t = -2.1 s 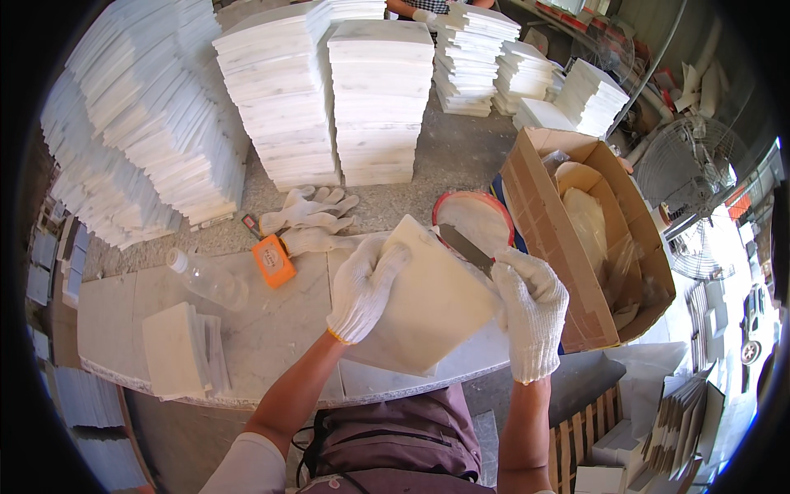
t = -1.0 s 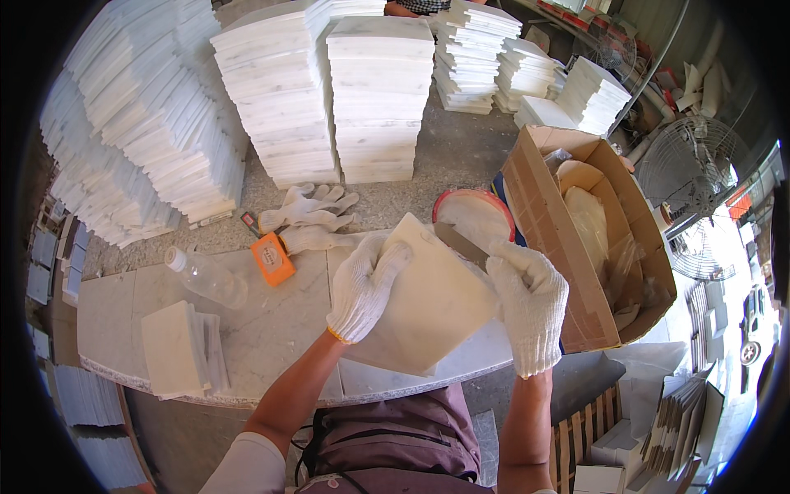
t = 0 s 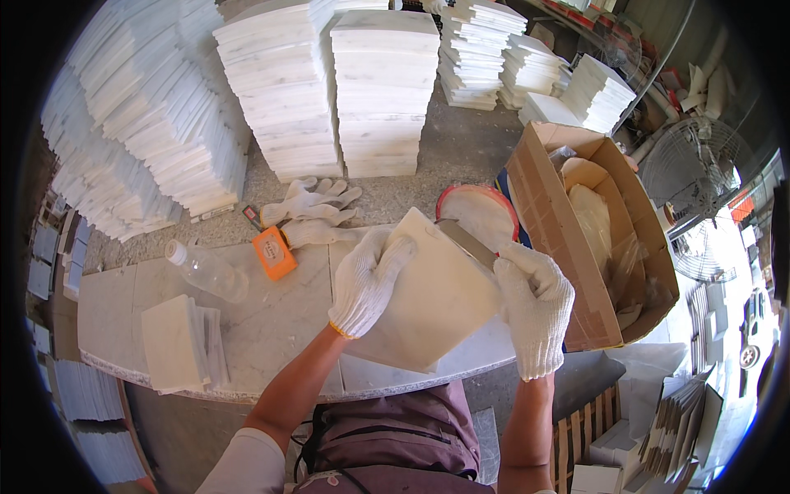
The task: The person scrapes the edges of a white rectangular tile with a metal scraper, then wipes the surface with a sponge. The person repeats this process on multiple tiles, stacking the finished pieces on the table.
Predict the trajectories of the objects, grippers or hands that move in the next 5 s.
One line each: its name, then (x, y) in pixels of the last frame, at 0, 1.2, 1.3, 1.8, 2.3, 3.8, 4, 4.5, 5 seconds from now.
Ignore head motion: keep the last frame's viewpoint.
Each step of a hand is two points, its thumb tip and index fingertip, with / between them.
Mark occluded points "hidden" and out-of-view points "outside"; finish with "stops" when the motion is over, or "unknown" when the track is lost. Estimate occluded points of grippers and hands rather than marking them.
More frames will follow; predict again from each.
white square marble tile: (421, 291) (427, 292) (428, 292) (434, 295) (445, 325) stops
metal scraper with pierced handle: (470, 246) (486, 232) (484, 234) (486, 244) stops
small white glue bottle: hidden hidden hidden (521, 314) (516, 312) (511, 296) stops
left hand: (408, 245)/(402, 243) (410, 247)/(401, 249) (408, 246)/(399, 246) (411, 245)/(407, 249) (449, 271)/(434, 278) (445, 277)/(433, 277) stops
right hand: (504, 266)/(505, 253) (498, 235)/(498, 228) (496, 237)/(496, 231) (531, 328)/(542, 314) (505, 321)/(536, 307) (519, 313)/(522, 292) (517, 312)/(519, 295) stops

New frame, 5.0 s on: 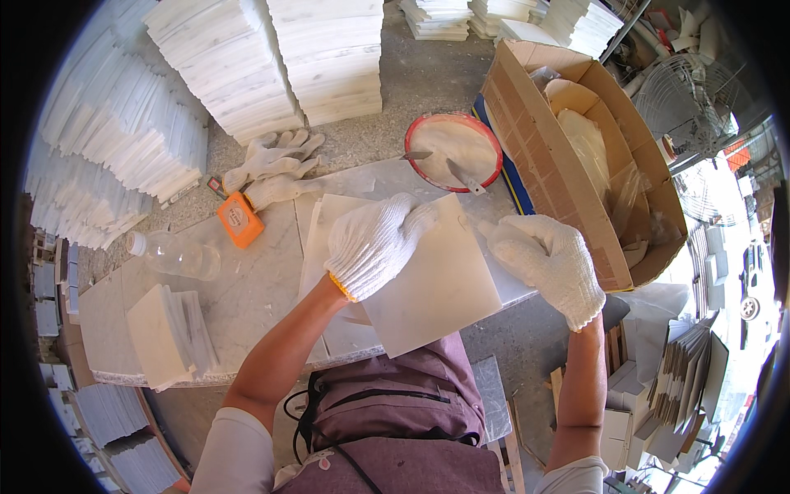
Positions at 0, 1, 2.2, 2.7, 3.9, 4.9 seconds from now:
white square marble tile: (427, 275) (428, 275) (428, 276) (426, 274) (431, 198) (369, 93)
small white glue bottle: (492, 231) (494, 237) (542, 243) (518, 261) stops
left hand: (419, 220)/(407, 215) (426, 219)/(407, 220) (420, 219)/(406, 219) (418, 219)/(412, 217) (338, 168)/(335, 160) (342, 93)/(337, 99)
right hand: (504, 249)/(504, 233) (507, 251)/(507, 239) (530, 267)/(526, 248) (505, 269)/(522, 253) (484, 238)/(458, 234) (439, 191)/(452, 167)

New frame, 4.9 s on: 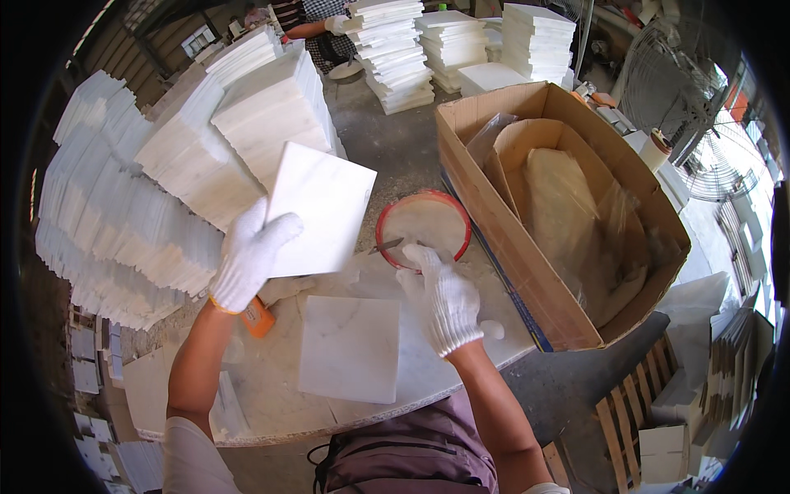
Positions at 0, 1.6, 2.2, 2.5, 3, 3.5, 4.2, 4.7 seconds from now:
white square marble tile: (316, 210) (322, 261) (342, 246) (339, 236) (341, 285) (367, 352) stops
thin flat metal blade: (386, 245) hidden (398, 231) (415, 218) (466, 315) (485, 355) (418, 318) (406, 320)
left hand: (291, 218)/(293, 219) (282, 265)/(302, 252) (320, 247)/(334, 231) (320, 236)/(331, 222) (301, 286)/(307, 280) (334, 351)/(342, 348) (319, 367)/(306, 351) (394, 420)/(395, 391)
right hand: (403, 277)/(413, 252) (444, 226)/(443, 225) (425, 232)/(427, 222) (434, 238)/(437, 223) (471, 351)/(459, 332) (483, 378)/(478, 371) (444, 330)/(441, 316) (444, 330)/(437, 315)

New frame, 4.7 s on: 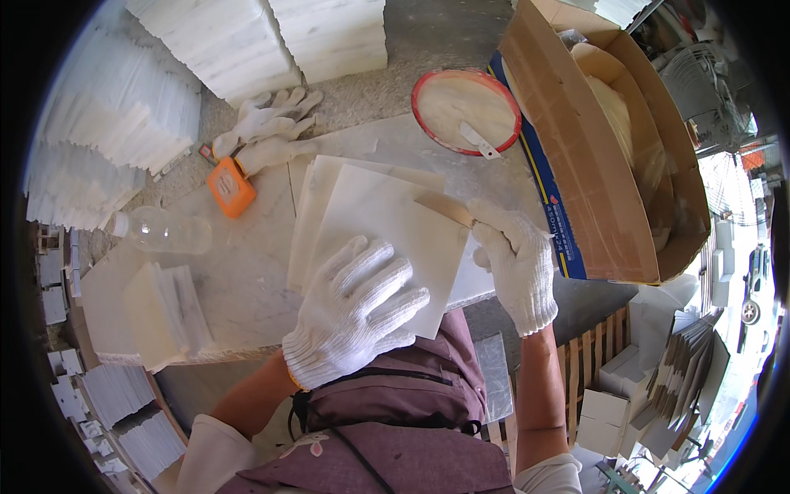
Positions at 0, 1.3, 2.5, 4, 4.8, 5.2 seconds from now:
thin flat metal blade: (444, 206) (438, 226) (458, 264) (465, 228) (471, 213) (474, 211)
left hand: (408, 336)/(423, 298) (415, 333)/(423, 299) (444, 334)/(434, 289) (428, 319)/(453, 288) stops
right hand: (485, 228)/(477, 208) (490, 230)/(472, 211) (483, 304)/(480, 268) (458, 239)/(456, 214) (470, 230)/(463, 206) (463, 230)/(453, 206)

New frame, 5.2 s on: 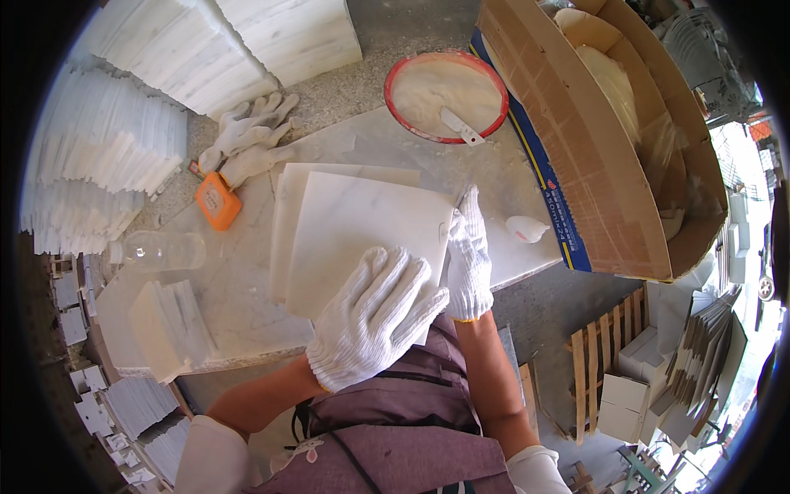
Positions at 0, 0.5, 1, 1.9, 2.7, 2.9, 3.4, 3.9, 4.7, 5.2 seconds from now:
white square marble tile: (370, 248) (370, 247) (368, 248) (350, 232) (366, 266) stops
thin flat metal blade: (462, 203) (453, 218) (450, 270) (518, 259) (400, 285) (404, 294) (413, 287) (398, 281) (412, 268) (411, 301)
left hand: (417, 321)/(438, 291) (416, 319)/(438, 290) (417, 321)/(438, 290) (352, 183)/(336, 151) (405, 209)/(390, 185) (398, 205)/(395, 176) (402, 206)/(389, 188) (401, 199)/(387, 187) (404, 208)/(393, 191) (395, 204)/(388, 192)
right hand: (449, 225)/(440, 199) (430, 247)/(451, 208) (441, 282)/(436, 262) (513, 298)/(503, 268) (451, 288)/(420, 266) (460, 296)/(422, 275) (465, 301)/(431, 276) (456, 292)/(421, 265) (463, 292)/(429, 266) (467, 311)/(434, 287)

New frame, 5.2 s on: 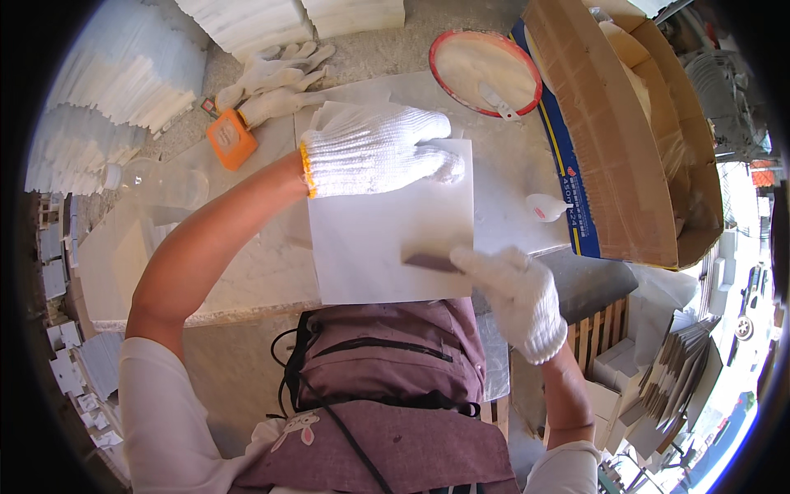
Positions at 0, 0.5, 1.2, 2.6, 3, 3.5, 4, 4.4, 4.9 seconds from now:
white square marble tile: (391, 222) (390, 221) (386, 216) (382, 210) (382, 210) (382, 210) (382, 210) (403, 207) (397, 208)
thin flat metal blade: (432, 263) (472, 243) (523, 215) (502, 72) (492, 78) (482, 85) stops
orange sanding sponge: (231, 140) (231, 140) (231, 140) (227, 133) (234, 127) (472, 353) (505, 273) (494, 265) (503, 196)
left hand: (437, 159)/(427, 148) (431, 165)/(422, 156) (370, 256)/(408, 231) (249, 149)/(235, 125) (256, 151)/(247, 128) (386, 332)/(426, 299) (416, 324)/(447, 275) (440, 293)/(462, 238) (436, 217)/(453, 160)
right hand: (487, 279)/(463, 249) (489, 317)/(469, 293) (519, 269)/(532, 226) (542, 115)/(543, 94) (490, 84)/(491, 86) (474, 369)/(488, 256) (526, 270)/(536, 216) (488, 272)/(492, 232) (481, 238)/(507, 202)

